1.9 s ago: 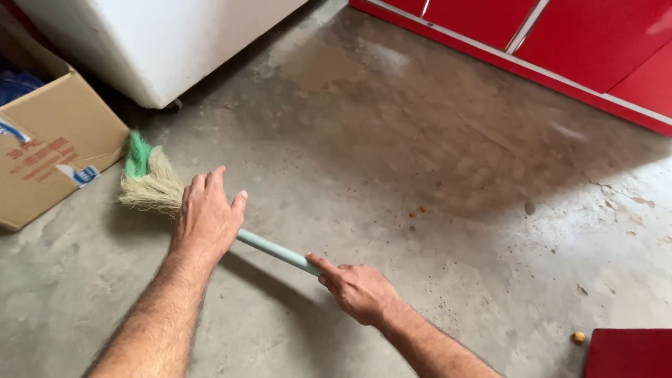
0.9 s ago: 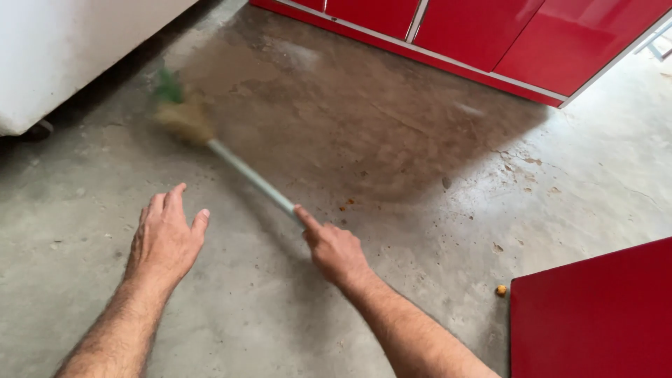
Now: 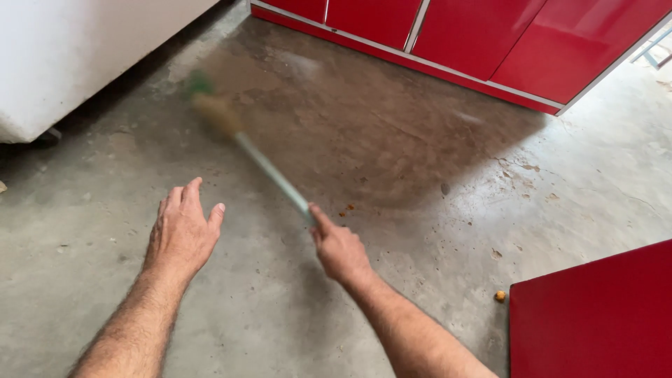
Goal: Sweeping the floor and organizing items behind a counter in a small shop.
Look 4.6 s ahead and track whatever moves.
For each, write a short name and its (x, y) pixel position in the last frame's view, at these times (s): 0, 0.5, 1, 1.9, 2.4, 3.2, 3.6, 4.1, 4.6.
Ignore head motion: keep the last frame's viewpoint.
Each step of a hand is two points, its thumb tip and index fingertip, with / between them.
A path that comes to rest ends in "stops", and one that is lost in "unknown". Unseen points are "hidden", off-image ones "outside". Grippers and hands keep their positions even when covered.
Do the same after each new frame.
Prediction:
straw hand broom with pale blue handle: (254, 153) (216, 151) (310, 147) (257, 159) (215, 163) (167, 119) (156, 85) (181, 49) (187, 40)
left hand: (220, 208)/(194, 181) (234, 209)/(209, 180) (223, 215)/(199, 189) (241, 222)/(220, 194) (226, 219)/(203, 192) (165, 154)/(140, 119) (162, 142)/(136, 106) (181, 112)/(160, 85) (182, 81)/(165, 52)
right hand: (312, 229)/(312, 206) (286, 235)/(284, 207) (332, 218)/(341, 198) (297, 240)/(302, 221) (264, 249)/(268, 225) (201, 200)/(217, 183) (190, 169)/(200, 141) (193, 128)/(208, 107) (204, 110)/(215, 93)

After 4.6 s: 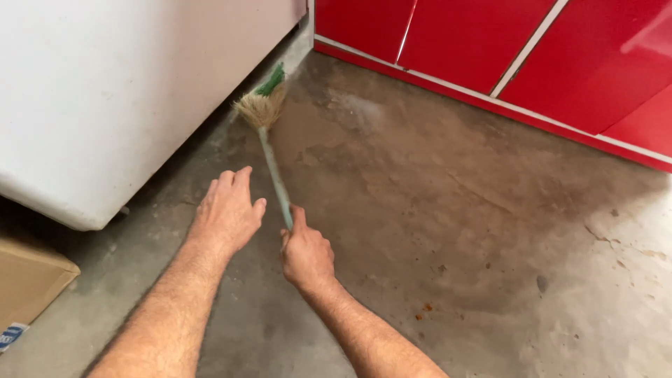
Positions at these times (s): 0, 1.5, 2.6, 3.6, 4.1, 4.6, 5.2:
straw hand broom with pale blue handle: (269, 154) (180, 143) (161, 127) (160, 132) (251, 47) (252, 47) (267, 46)
left hand: (262, 203)/(245, 169) (267, 159)/(254, 132) (213, 132)/(196, 110) (228, 114)/(215, 94) (247, 86)/(233, 68) (244, 90)/(231, 73) (249, 94)/(236, 77)
right hand: (284, 234)/(294, 208) (254, 210)/(260, 209) (251, 180)/(244, 162) (235, 159)/(212, 152) (283, 105)/(278, 82) (272, 96)/(285, 100) (280, 103)/(291, 106)

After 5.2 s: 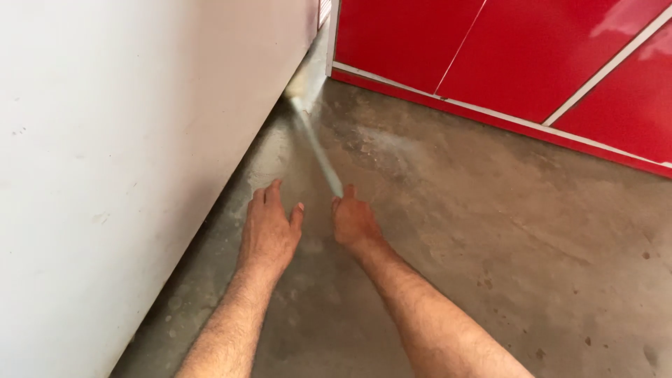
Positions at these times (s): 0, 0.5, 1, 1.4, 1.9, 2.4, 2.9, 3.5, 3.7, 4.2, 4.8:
straw hand broom with pale blue handle: (307, 126) (289, 171) (435, 211) (374, 236) (529, 274) (523, 299) (564, 299) outside (562, 308) outside (625, 324)
left hand: (300, 207)/(275, 180) (333, 215)/(310, 188) (406, 240)/(389, 211) (442, 276)/(422, 246) (459, 297)/(441, 259) (512, 330)/(496, 291) (525, 339)/(511, 300) (544, 349)/(532, 306) (569, 360)/(556, 315) (555, 348)/(538, 305) (564, 354)/(550, 310)
right hand: (332, 202)/(341, 198) (346, 270)/(355, 253) (441, 311)/(449, 304) (419, 356)/(426, 333) (527, 366)/(540, 355) outside/(544, 376) outside outside outside outside outside

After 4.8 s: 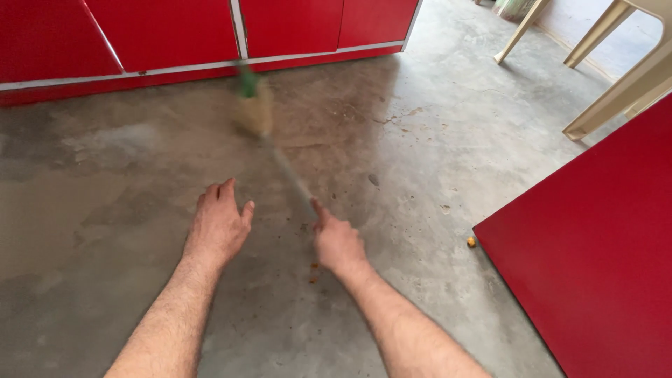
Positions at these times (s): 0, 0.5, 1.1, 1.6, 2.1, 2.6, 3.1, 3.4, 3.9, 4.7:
straw hand broom with pale blue handle: (278, 155) (287, 158) (285, 159) (287, 165) (281, 170) (284, 176) (283, 175) (283, 172) (284, 168) (287, 161)
left hand: (250, 205)/(228, 179) (255, 213)/(237, 186) (261, 214)/(243, 188) (268, 220)/(251, 192) (267, 229)/(253, 200) (269, 229)/(255, 200) (272, 229)/(258, 201) (272, 232)/(259, 204) (274, 227)/(258, 201) (273, 219)/(258, 195)
right hand: (314, 225)/(315, 197) (310, 231)/(315, 201) (296, 223)/(307, 190) (297, 232)/(304, 200) (292, 237)/(300, 206) (289, 239)/(299, 210) (289, 240)/(300, 211) (292, 239)/(303, 208) (294, 238)/(307, 205) (295, 224)/(306, 195)

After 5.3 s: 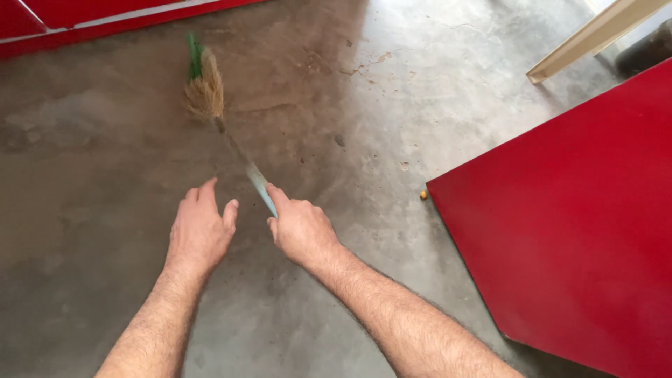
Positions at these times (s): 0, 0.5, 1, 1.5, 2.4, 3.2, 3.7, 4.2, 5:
straw hand broom with pale blue handle: (234, 147) (201, 277) (216, 370) outside (259, 323) (398, 251) (261, 367) (287, 285) (107, 333)
left hand: (234, 204)/(211, 179) (225, 296)/(193, 263) (281, 351)/(245, 316) (307, 353)/(271, 318) (333, 300)/(298, 268) (355, 302)/(321, 269) (351, 302)/(316, 266) (351, 300)/(316, 266) (261, 256)/(230, 224)
right hand: (270, 222)/(272, 184) outside/(281, 332) outside outside outside/(374, 351) (510, 326)/(467, 286) outside/(393, 368) outside/(391, 334) (262, 368)/(242, 358)

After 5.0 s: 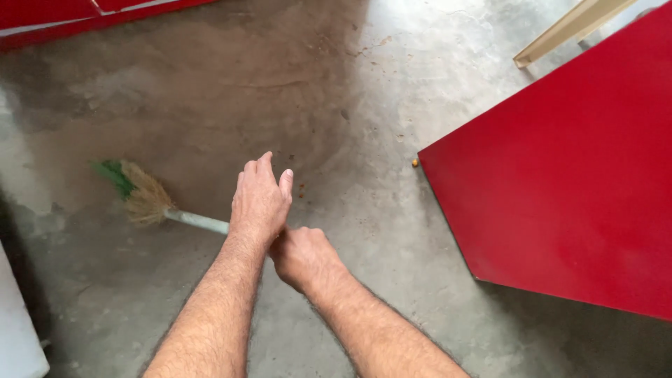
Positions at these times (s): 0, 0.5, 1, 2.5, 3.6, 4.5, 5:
straw hand broom with pale blue handle: (189, 218) (282, 77) (219, 73) outside outside outside (380, 103)
left hand: (288, 174)/(266, 154) (247, 128)/(226, 112) (252, 100)/(232, 84) outside outside outside (363, 39)/(384, 44)
right hand: (286, 251)/(272, 247) (302, 136)/(306, 108) (284, 128)/(274, 109) outside outside outside (314, 52)/(323, 95)

